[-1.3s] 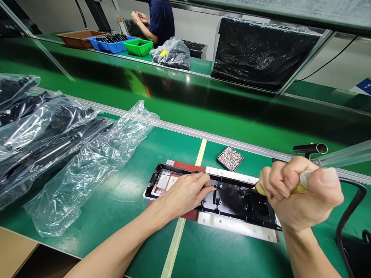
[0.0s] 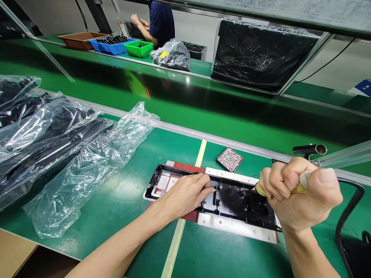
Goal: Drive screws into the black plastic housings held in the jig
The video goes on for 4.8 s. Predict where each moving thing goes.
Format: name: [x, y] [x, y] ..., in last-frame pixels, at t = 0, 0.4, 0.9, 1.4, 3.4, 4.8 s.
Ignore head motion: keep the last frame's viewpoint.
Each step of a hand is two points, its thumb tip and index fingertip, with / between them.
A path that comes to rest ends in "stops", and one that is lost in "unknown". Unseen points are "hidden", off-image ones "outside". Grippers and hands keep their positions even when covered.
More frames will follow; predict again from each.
yellow-wrapped corded electric screwdriver: [281, 185] [281, 185] [280, 183] [279, 184] [307, 199] [244, 198]
right hand: [312, 161]/[295, 189] [309, 159]/[293, 188] [309, 158]/[294, 187] [307, 157]/[291, 186] outside/[360, 209] [278, 170]/[263, 203]

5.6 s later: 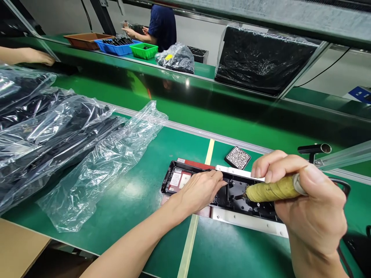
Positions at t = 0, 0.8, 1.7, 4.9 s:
right hand: [302, 166]/[271, 183] [300, 164]/[278, 183] [298, 164]/[285, 189] unknown

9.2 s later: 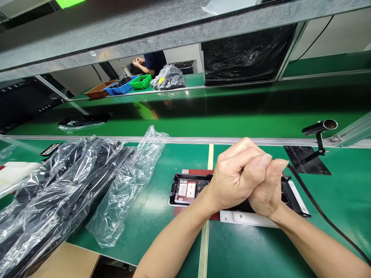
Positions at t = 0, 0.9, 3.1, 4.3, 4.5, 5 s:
left hand: [270, 158]/[273, 174] [281, 168]/[293, 168] [273, 165]/[278, 176] [270, 164]/[279, 179] [270, 165]/[281, 179] [270, 166]/[282, 177]
right hand: [271, 162]/[248, 177] [277, 151]/[244, 180] [274, 162]/[238, 182] [274, 165]/[237, 185] [274, 166]/[238, 186] [273, 163]/[242, 189]

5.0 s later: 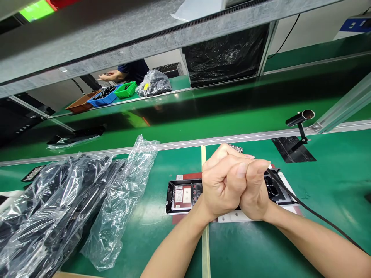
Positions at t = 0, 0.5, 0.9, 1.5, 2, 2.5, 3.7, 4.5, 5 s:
left hand: [251, 166]/[265, 174] [252, 166]/[266, 174] [250, 166]/[263, 177] [253, 169]/[268, 178] [254, 170]/[269, 178] [251, 168]/[263, 176] [252, 167]/[262, 178] [254, 168]/[263, 173] [260, 169]/[272, 175]
right hand: [253, 163]/[232, 190] [251, 166]/[232, 189] [251, 165]/[234, 188] [250, 169]/[246, 192] [251, 170]/[241, 193] [252, 167]/[241, 192] [253, 169]/[235, 194] [252, 166]/[242, 191] [254, 171]/[233, 187]

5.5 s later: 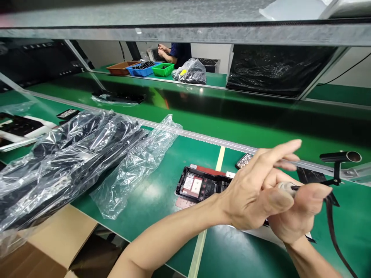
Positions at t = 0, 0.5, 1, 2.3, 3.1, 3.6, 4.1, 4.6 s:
yellow-wrapped corded electric screwdriver: [283, 192] [272, 196] [272, 197] [269, 199] stops
left hand: [297, 201]/[309, 143] [228, 183]/[223, 189] [233, 189]/[224, 190] stops
right hand: [318, 185]/[270, 204] [335, 183]/[277, 205] [354, 189]/[284, 205] [363, 189]/[282, 207] [345, 196]/[279, 208] [348, 191]/[280, 208] [337, 185]/[277, 208] [333, 181]/[278, 205]

